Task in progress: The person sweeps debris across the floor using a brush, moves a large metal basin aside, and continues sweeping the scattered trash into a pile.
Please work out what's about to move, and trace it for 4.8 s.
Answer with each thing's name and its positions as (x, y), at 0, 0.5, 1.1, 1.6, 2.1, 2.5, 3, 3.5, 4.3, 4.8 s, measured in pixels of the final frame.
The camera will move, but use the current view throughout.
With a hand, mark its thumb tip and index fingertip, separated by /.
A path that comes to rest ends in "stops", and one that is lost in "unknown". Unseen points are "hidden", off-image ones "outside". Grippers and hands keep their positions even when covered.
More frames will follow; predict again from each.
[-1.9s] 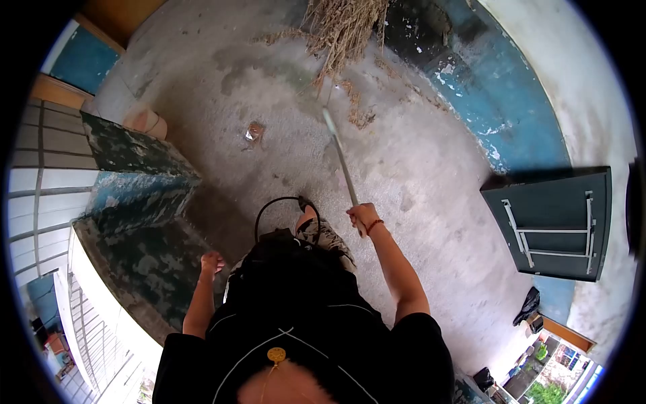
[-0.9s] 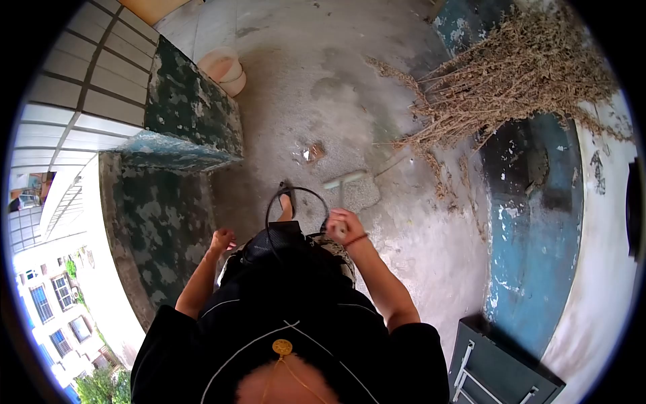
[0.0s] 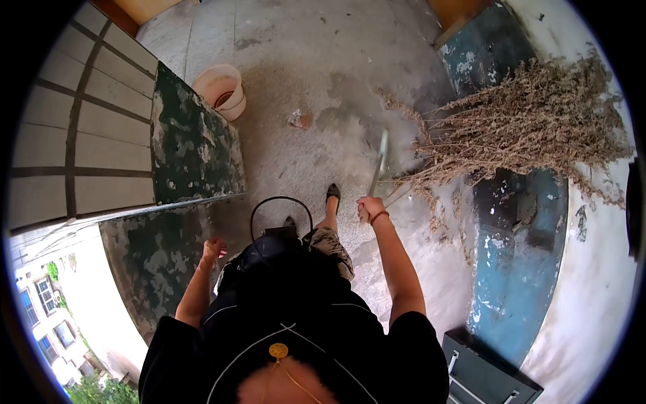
pale green long-handled broom: (376, 174) (364, 108) (342, 155) (347, 80) (331, 41) (344, 19) (384, 1) (445, 30) outside (447, 7)
clear and orange plastic wrapper: (300, 120) (300, 120) (300, 120) (329, 61) outside (321, 31) stops
left hand: (221, 240)/(224, 241) (246, 226)/(247, 226) (261, 210)/(261, 210) (257, 197)/(259, 198) (238, 124)/(241, 126) (247, 46)/(248, 50) (296, 30)/(296, 34) (316, 11)/(315, 15) outside outside
right hand: (358, 199)/(362, 203) (375, 147)/(378, 149) (404, 179)/(406, 182) (377, 91)/(379, 91) (365, 62)/(367, 63) (376, 28)/(378, 28) (417, 24)/(417, 25) (433, 36)/(435, 37) outside (439, 11)/(441, 11)

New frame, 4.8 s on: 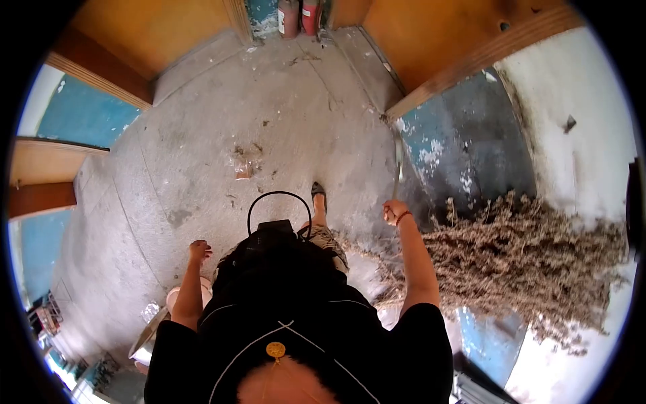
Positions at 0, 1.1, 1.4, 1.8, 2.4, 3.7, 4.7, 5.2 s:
pale green long-handled broom: (397, 177) (338, 86) (323, 49) (348, 10) (344, 18) (288, 14) (389, 18) (357, 35)
crumpled grey-white plastic scrap: hidden hidden hidden hidden (299, 67) (279, 110) stops
left hand: (205, 242)/(207, 242) (230, 199)/(232, 200) (216, 162)/(218, 163) (242, 162)/(244, 165) (260, 88)/(260, 93) (274, 124)/(275, 131) (275, 100)/(275, 105) (269, 113)/(270, 117)
right hand: (383, 202)/(385, 204) (340, 114)/(343, 116) (349, 71)/(355, 71) (356, 32)/(359, 34) (389, 36)/(393, 37) (310, 32)/(313, 33) (401, 39)/(403, 39) (389, 51)/(393, 52)

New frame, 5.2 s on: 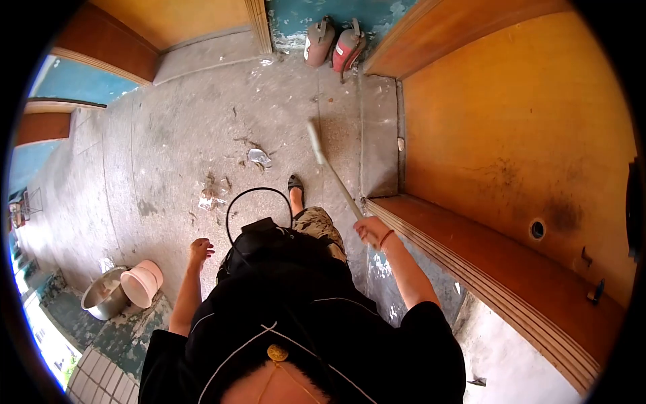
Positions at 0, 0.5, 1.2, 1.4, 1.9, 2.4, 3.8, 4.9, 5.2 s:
pale green long-handled broom: (336, 179) (383, 199) (426, 161) (435, 153) (432, 119) (425, 112) (426, 111) (422, 116) (410, 128)
small beige lump of trash: (401, 144) (401, 144) (415, 114) (423, 101) (433, 86) hidden (412, 95) (407, 97) (404, 98)
left hand: (207, 242)/(209, 240) (210, 242)/(213, 240) (243, 195)/(245, 196) (250, 179)/(251, 180) (240, 197)/(241, 197) (240, 197)/(241, 197) (236, 184)/(237, 185) (238, 205)/(239, 206) (241, 200)/(242, 200)
right hand: (356, 226)/(360, 229) (374, 243)/(378, 249) (417, 209)/(417, 211) (434, 197)/(437, 200) (450, 164)/(456, 166) (420, 133)/(429, 135) (421, 133)/(425, 135) (405, 139)/(407, 140) (410, 176)/(410, 176)

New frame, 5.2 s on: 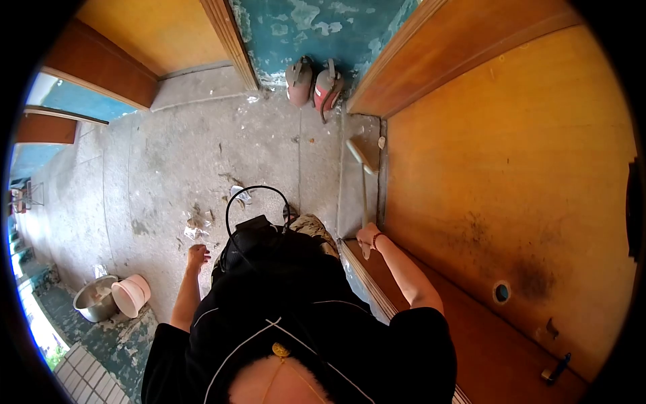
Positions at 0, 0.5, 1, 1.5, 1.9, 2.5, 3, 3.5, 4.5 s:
pale green long-handled broom: (363, 187) (339, 181) (378, 167) (347, 181) (312, 176) (391, 168) (404, 142) (412, 141) (406, 130)
small beige lump of trash: (382, 142) (382, 142) (382, 142) (382, 142) (382, 142) (382, 142) (387, 128) (388, 115) (364, 121)
left hand: (204, 248)/(206, 247) (202, 247)/(204, 246) (201, 253)/(203, 251) (205, 255)/(208, 254) (201, 263)/(203, 262) (209, 207)/(211, 207) (228, 129)/(229, 131) (258, 113)/(258, 115) (280, 148)/(281, 151)
right hand: (359, 237)/(359, 237) (369, 229)/(373, 231) (371, 188)/(378, 189) (350, 234)/(352, 236) (346, 221)/(349, 223) (379, 192)/(383, 196) (407, 186)/(410, 188) (415, 197)/(419, 197) (412, 174)/(413, 175)

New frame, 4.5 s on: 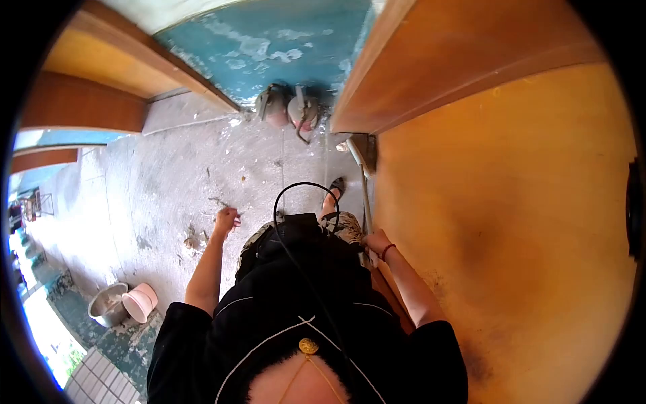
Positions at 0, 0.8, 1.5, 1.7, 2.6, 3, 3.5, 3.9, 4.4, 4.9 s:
pale green long-handled broom: (364, 187) (211, 238) (203, 263) (171, 284) (155, 221) (124, 233) (149, 289) (163, 297) (133, 273) (187, 282)
clear and orange plastic wrapper: (193, 240) (193, 240) (193, 240) (193, 240) (193, 240) (193, 240) (193, 240) (193, 240) (108, 262) (148, 203)
crumpled grey-white plastic scrap: (231, 212) (231, 212) (231, 212) (201, 240) (193, 234) (193, 234) (193, 234) (193, 234) (169, 220) (181, 203)
small beige lump of trash: (342, 147) (218, 216) (192, 229) (192, 229) (192, 229) (192, 229) (192, 229) (192, 229) hidden hidden
left hand: (235, 212)/(238, 212) (229, 235)/(235, 233) (222, 268)/(225, 266) (187, 282)/(190, 282) (160, 239)/(165, 237) (139, 235)/(149, 231) (152, 262)/(153, 262) (156, 273)/(155, 274) (132, 250)/(133, 247) (166, 255)/(164, 258)
right hand: (365, 240)/(367, 240) (252, 244)/(255, 244) (204, 290)/(204, 290) (185, 295)/(184, 296) (153, 243)/(152, 242) (137, 231)/(137, 228) (137, 269)/(139, 269) (152, 282)/(151, 282) (131, 253)/(131, 253) (166, 259)/(167, 260)

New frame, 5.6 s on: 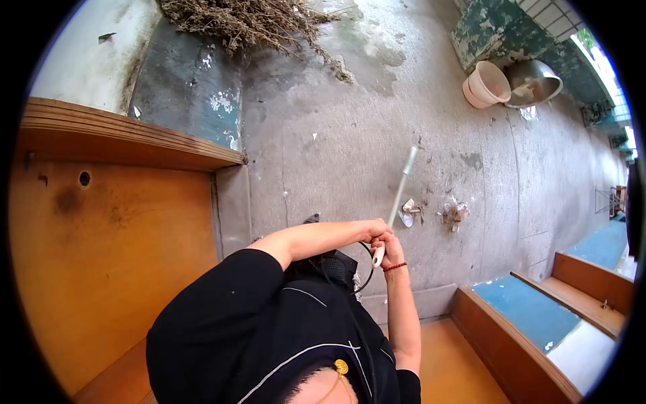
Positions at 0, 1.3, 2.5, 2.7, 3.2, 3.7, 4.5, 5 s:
pale green long-handled broom: (399, 197) (426, 109) (513, 113) (519, 106) (553, 117) (567, 133) (576, 114) (591, 123)
clear plastic film: (528, 112) (528, 112) (528, 112) (528, 112) (528, 112) (528, 112) (578, 101) (592, 119)
left hand: (393, 233)/(390, 238) (400, 117)/(401, 124) (459, 84)/(456, 88) (468, 71)/(466, 74) (501, 75)/(499, 77) (532, 85)/(529, 85) (559, 84)/(556, 85) (582, 105)/(582, 109)
right hand: (379, 237)/(379, 235) (418, 140)/(420, 141) (518, 140)/(514, 137) (532, 135)/(528, 132) (548, 124)/(549, 125) (571, 150)/(569, 148) (581, 129)/(578, 125) (589, 126)/(589, 128)

